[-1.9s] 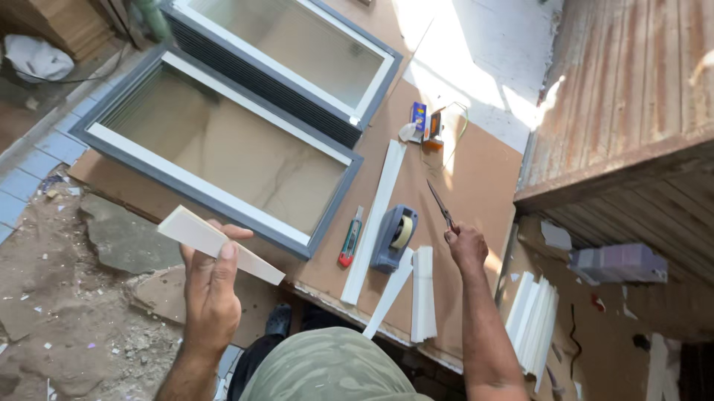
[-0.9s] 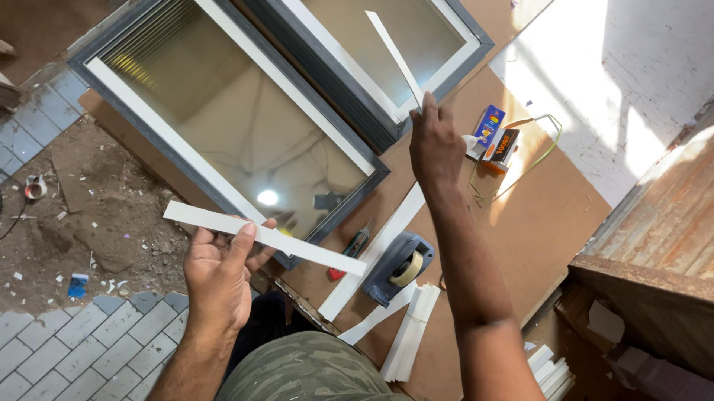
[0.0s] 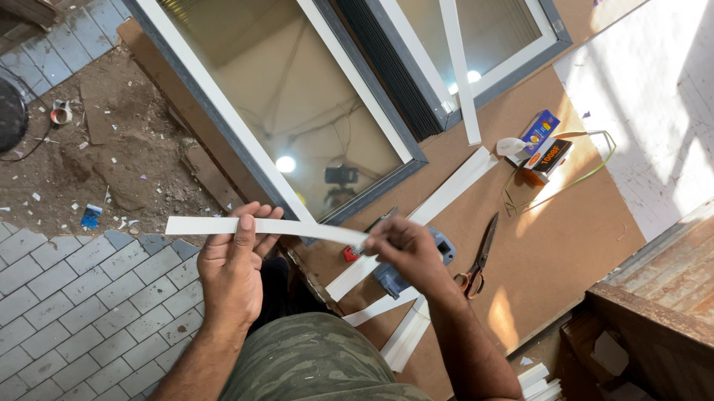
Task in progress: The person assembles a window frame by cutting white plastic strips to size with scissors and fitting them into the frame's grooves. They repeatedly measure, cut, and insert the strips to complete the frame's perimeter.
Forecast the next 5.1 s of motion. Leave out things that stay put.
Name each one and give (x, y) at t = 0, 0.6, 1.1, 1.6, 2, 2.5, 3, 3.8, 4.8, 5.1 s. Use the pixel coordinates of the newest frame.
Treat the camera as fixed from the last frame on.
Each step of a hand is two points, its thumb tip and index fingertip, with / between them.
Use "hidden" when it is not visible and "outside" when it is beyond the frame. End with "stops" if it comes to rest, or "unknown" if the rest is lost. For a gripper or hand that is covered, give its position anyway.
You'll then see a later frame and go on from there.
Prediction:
metal scissors with copper-coloured handles: (479, 263) (479, 263) (479, 263) (479, 263) (479, 263) (479, 265) (479, 266) (345, 307) (327, 270) (329, 278)
white plastic strip: (271, 226) (355, 275) (345, 215) (353, 202) (356, 199) stops
left hand: (251, 224)/(258, 209) (346, 296)/(360, 276) (295, 252)/(299, 256) (296, 241)/(299, 248) (298, 239)/(298, 247) (299, 234)/(296, 244) (301, 231)/(296, 245) (303, 232)/(299, 243) (301, 236)/(296, 247) (300, 237)/(297, 248)
right hand: (369, 245)/(363, 239) (379, 290)/(399, 262) (411, 178)/(413, 174) (410, 162)/(416, 159) (409, 160)/(418, 153) (466, 206)/(476, 201) (461, 287)/(474, 285) (357, 327)/(365, 327) (334, 291)/(347, 296) (333, 294)/(349, 298)

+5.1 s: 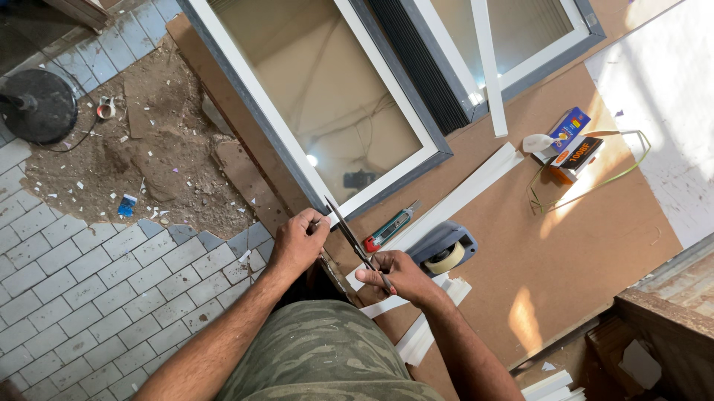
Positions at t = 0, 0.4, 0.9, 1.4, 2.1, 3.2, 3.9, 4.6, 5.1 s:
metal scissors with copper-coloured handles: (358, 250) (358, 254) (363, 264) (364, 263) (577, 274) stops
white plastic strip: (382, 187) (384, 189) (389, 198) (396, 188) (396, 188) (416, 198) (416, 207) (416, 213) (418, 213)
left hand: (328, 221)/(325, 232) (328, 223)/(329, 228) (335, 229)/(337, 233) (335, 228)/(336, 233) (336, 203)/(341, 181) (343, 203)/(351, 196) (390, 196)/(402, 188) (427, 192)/(453, 181) (433, 192)/(466, 174)
right hand: (358, 275)/(373, 282) (356, 286)/(378, 289) (357, 298)/(377, 301) (356, 300)/(374, 304) (506, 271)/(517, 277) (392, 199)/(398, 223) (393, 211)/(391, 234) (373, 238)/(386, 246) (375, 238)/(393, 239)

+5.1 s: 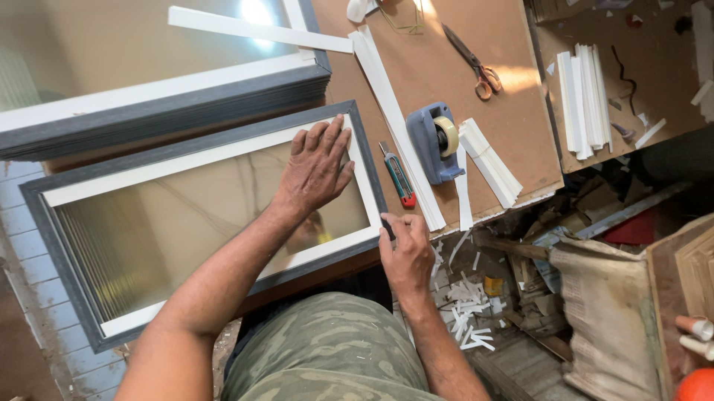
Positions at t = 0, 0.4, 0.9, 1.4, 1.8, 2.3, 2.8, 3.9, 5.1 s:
white plastic strip: (363, 176) (346, 175) (341, 183) (407, 166) (329, 214) (326, 215) (373, 205) (356, 213) (330, 213)
white plastic strip: (262, 31) (262, 31) (262, 26) (298, 175) (327, 238) (314, 233) (279, 205) (260, 195) (260, 195)
white plastic strip: hidden hidden hidden hidden hidden (331, 205) (361, 194) (357, 217) (338, 214)
left hand: (352, 165)/(345, 128) (321, 70)/(329, 41) (334, 34)/(333, 26) (280, 131)/(293, 93) (312, 200)/(306, 176) (319, 198)/(318, 179) (278, 171)/(293, 165) (334, 231)/(369, 219) (373, 229)/(382, 202)
right hand: (381, 231)/(387, 215) (368, 235)/(373, 220) (367, 232)/(378, 230) (411, 244)/(413, 226) (357, 276)/(353, 273) (347, 281)/(346, 276) (361, 262)/(358, 251) (340, 232)/(341, 223) (420, 239)/(445, 208)

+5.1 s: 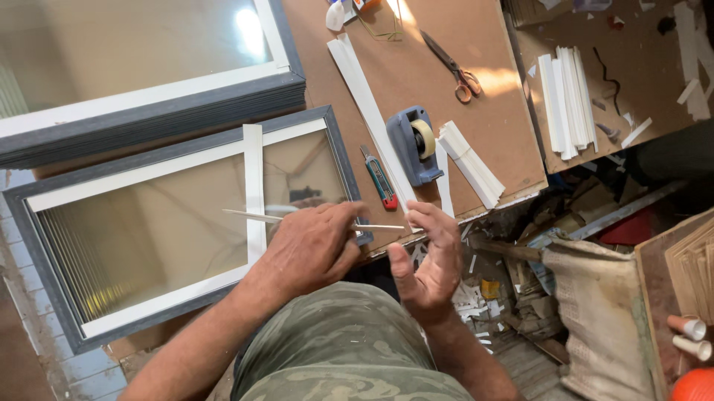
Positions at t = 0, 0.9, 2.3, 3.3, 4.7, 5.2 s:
metal scissors with copper-coloured handles: (454, 69) (454, 69) (454, 69) (443, 73) outside outside
white plastic strip: (315, 222) (305, 209) (311, 215) (295, 363) outside outside
white plastic strip: (317, 223) (307, 202) (311, 211) (293, 341) outside outside
left hand: (351, 237)/(359, 210) (308, 230)/(316, 212) (320, 230)/(330, 215) (336, 316)/(335, 294) outside outside
right hand: (394, 245)/(416, 215) (312, 223)/(306, 215) (314, 226)/(310, 220) (440, 92)/(447, 82) outside outside

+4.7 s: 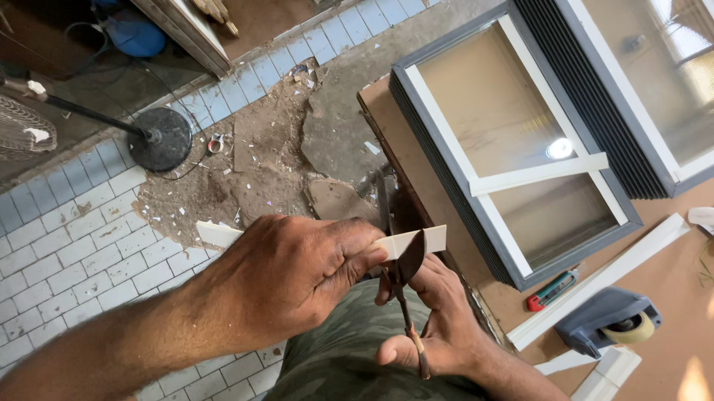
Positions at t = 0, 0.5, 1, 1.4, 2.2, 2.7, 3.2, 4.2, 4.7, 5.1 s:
metal scissors with copper-coloured handles: (403, 295) (315, 259) (303, 256) (309, 232) (591, 268) outside outside outside stops
white plastic strip: (324, 238) (248, 217) (222, 217) (204, 217) (499, 234) (500, 263) (528, 161) (558, 175) (544, 226) (526, 198)
white plastic strip: (539, 174) (539, 174) (539, 174) (539, 174) (539, 174) (539, 174) (551, 169) (598, 187) (610, 257) (611, 232)
white plastic strip: (328, 238) (266, 219) (243, 219) (222, 220) (499, 232) outside (706, 349) stops
left hand: (370, 264)/(362, 256) (298, 237)/(300, 231) (277, 241)/(284, 233) (270, 217)/(272, 228) (494, 189)/(495, 182) (515, 243)/(518, 245) (520, 189)/(514, 160) (579, 213)/(573, 192) (548, 235)/(591, 239) (529, 209)/(565, 208)
right hand: (379, 363)/(388, 300) (302, 325)/(325, 256) (292, 294)/(322, 287) (301, 278)/(333, 280) (509, 272)/(513, 271) outside outside (615, 308)/(630, 300) (619, 271)/(684, 260) (646, 269)/outside

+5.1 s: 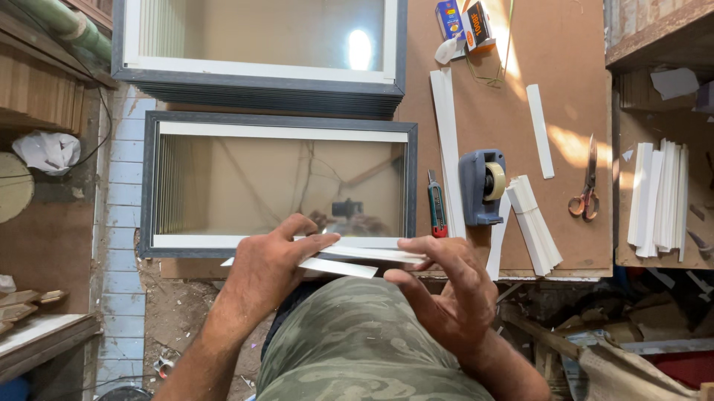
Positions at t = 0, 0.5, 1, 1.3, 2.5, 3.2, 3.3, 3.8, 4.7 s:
metal scissors with copper-coloured handles: (588, 184) (588, 184) (588, 184) (588, 184) (588, 184) (579, 173) (567, 159) outside outside
white plastic strip: (307, 264) (210, 194) (283, 162) (348, 195) (375, 233) (394, 351) (378, 396) outside outside
white plastic strip: (357, 253) (369, 109) (309, 158) (356, 175) (384, 232) (403, 349) (387, 392) outside outside
left hand: (321, 263)/(335, 236) (216, 187)/(251, 195) (292, 169)/(341, 169) (360, 204)/(383, 181) (375, 233)/(395, 233) (435, 318)/(428, 312) (419, 363)/(415, 350) outside outside
right hand: (388, 280)/(414, 246) (421, 215)/(420, 203) (382, 238)/(359, 234) (366, 223)/(362, 216) (463, 207)/(478, 182) (569, 180)/(567, 180) (544, 198)/(539, 196) outside outside

